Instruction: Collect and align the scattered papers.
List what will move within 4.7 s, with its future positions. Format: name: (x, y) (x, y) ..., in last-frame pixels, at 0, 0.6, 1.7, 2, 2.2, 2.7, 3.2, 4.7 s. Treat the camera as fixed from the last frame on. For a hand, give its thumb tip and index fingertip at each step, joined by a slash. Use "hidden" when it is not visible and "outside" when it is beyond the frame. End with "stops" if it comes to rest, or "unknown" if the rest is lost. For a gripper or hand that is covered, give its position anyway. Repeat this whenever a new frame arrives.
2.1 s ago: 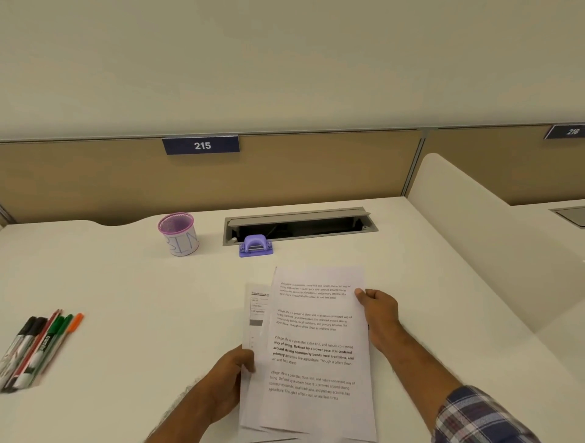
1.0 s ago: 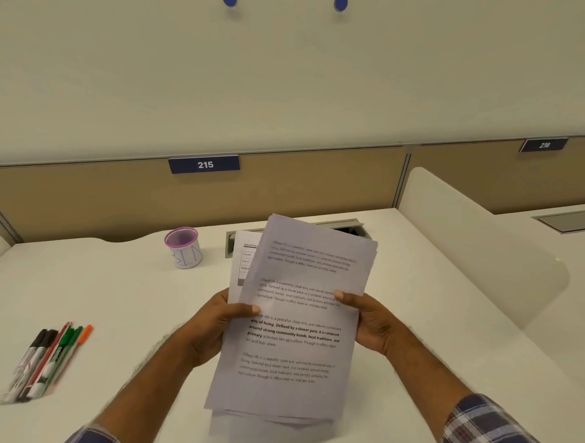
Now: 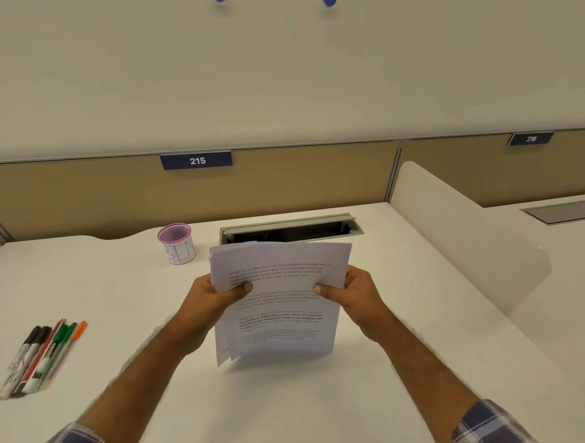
stack of printed papers: (281, 305) (280, 311) (279, 291) (297, 297) (294, 309) (293, 288) (292, 310) (300, 320)
left hand: (255, 284)/(253, 268) (255, 301)/(255, 290) (248, 295)/(240, 284) (204, 282)/(211, 277) (226, 281)/(228, 279) (238, 293)/(241, 283) (238, 315)/(238, 307) (247, 330)/(251, 331)
right hand: (313, 285)/(314, 268) (313, 298)/(310, 287) (320, 312)/(320, 295) (349, 308)/(346, 289) (350, 308)/(344, 287) (346, 298)/(345, 286) (346, 315)/(346, 305) (354, 332)/(356, 318)

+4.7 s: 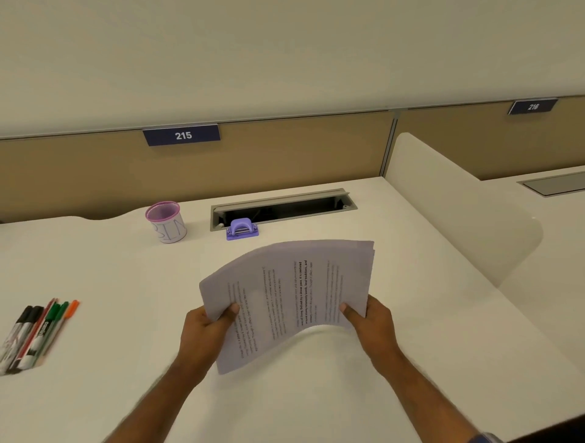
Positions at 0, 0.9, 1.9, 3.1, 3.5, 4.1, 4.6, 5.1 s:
stack of printed papers: (288, 294) (295, 268) (282, 280) (284, 302) (285, 301) (285, 296) (304, 280) (297, 276)
left hand: (235, 305)/(239, 305) (239, 300)/(246, 288) (248, 282)/(253, 261) (255, 310)/(259, 302) (255, 301)/(259, 296) (258, 296)/(265, 288) (249, 304)/(261, 301) (259, 306)/(253, 292)
right hand: (343, 304)/(345, 291) (313, 288)/(316, 268) (319, 289)/(311, 280) (314, 322)/(309, 313) (313, 312)/(310, 303) (321, 291)/(314, 289) (337, 285)/(330, 280) (322, 296)/(319, 286)

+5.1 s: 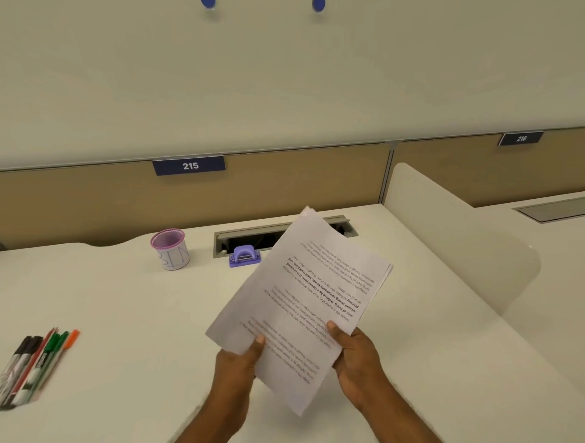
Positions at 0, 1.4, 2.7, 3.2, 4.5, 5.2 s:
stack of printed papers: (302, 306) (287, 327) (320, 328) (308, 337) (288, 300) (287, 320)
left hand: (264, 337)/(258, 322) (233, 330)/(237, 323) (276, 317)/(259, 249) (256, 326)/(256, 274) (235, 334)/(241, 330) (230, 327)/(240, 327)
right hand: (327, 326)/(324, 315) (343, 323)/(339, 318) (329, 300)/(322, 305) (325, 307)/(315, 313) (334, 320)/(334, 313) (336, 322)/(336, 315)

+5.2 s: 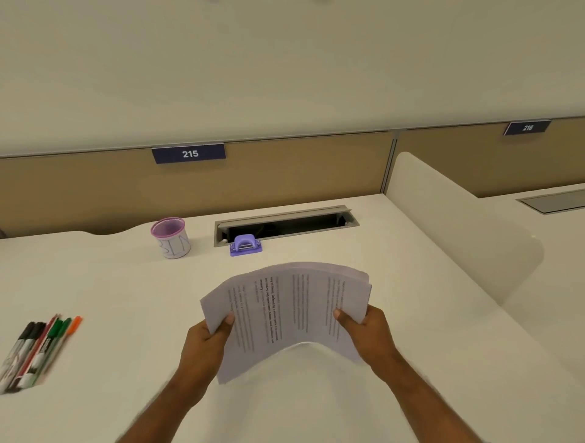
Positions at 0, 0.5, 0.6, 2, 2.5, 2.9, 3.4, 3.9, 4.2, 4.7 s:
stack of printed papers: (287, 308) (285, 298) (286, 293) (284, 296) (289, 301) (294, 303) (272, 255) (297, 273) (285, 319) (294, 305)
left hand: (230, 315)/(241, 314) (230, 308)/(239, 302) (232, 310)/(240, 301) (237, 272)/(241, 260) (252, 271)/(255, 262) (259, 286)/(266, 278) (232, 259)/(230, 239) (216, 279)/(226, 267) (229, 281)/(238, 273) (246, 296)/(244, 284)
right hand: (336, 311)/(336, 303) (351, 296)/(350, 296) (341, 301)/(330, 303) (321, 308)/(318, 294) (320, 308)/(316, 294) (321, 311)/(317, 300) (339, 301)/(340, 295) (348, 292)/(346, 280) (345, 297)/(340, 289) (344, 305)/(347, 293)

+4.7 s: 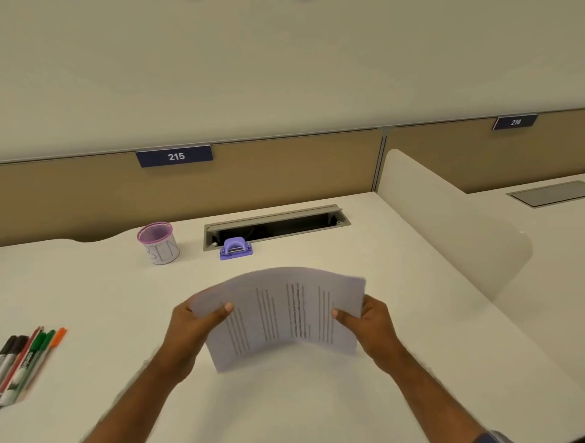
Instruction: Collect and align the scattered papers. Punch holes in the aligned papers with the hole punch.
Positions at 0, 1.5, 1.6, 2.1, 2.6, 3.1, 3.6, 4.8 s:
stack of printed papers: (282, 311) (289, 283) (300, 285) (321, 316) (317, 300) (320, 304) (321, 313) (314, 344)
purple hole punch: (235, 248) (235, 248) (235, 248) (235, 248) (241, 245) (236, 264) (239, 322) (253, 351)
left hand: (231, 304)/(230, 291) (259, 232)/(263, 226) (255, 234)/(252, 216) (243, 276)/(237, 262) (239, 253)/(235, 235) (241, 260)/(231, 260) (236, 319)/(231, 323) (255, 334)/(241, 351)
right hand: (333, 308)/(336, 296) (314, 268)/(312, 268) (320, 271)/(320, 270) (341, 302)/(341, 299) (337, 291)/(335, 287) (339, 292)/(335, 290) (342, 304)/(338, 300) (339, 335)/(336, 330)

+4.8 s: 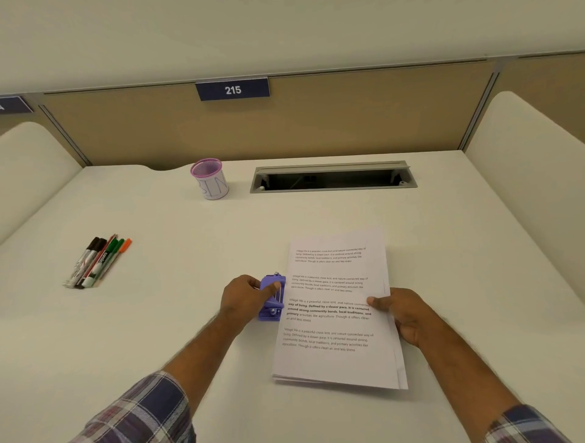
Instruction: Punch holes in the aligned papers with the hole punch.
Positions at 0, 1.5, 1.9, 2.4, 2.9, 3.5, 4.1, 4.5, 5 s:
stack of printed papers: (336, 306) (322, 310) (323, 308) (324, 308) (323, 308) (322, 308) (323, 306) (338, 303) (356, 303)
left hand: (277, 282)/(261, 294) (276, 251)/(264, 261) (273, 253)/(264, 260) (272, 251)/(264, 259) (273, 249)/(266, 260) (275, 248)/(269, 262) (278, 249)/(269, 259) (284, 250)/(270, 261) (293, 261)/(271, 271)
right hand: (366, 304)/(364, 298) (350, 301)/(350, 295) (351, 298)/(349, 292) (351, 298)/(349, 293) (351, 300)/(349, 296) (348, 300)/(348, 297) (352, 297)/(352, 293) (367, 300)/(366, 295) (383, 298)/(382, 292)

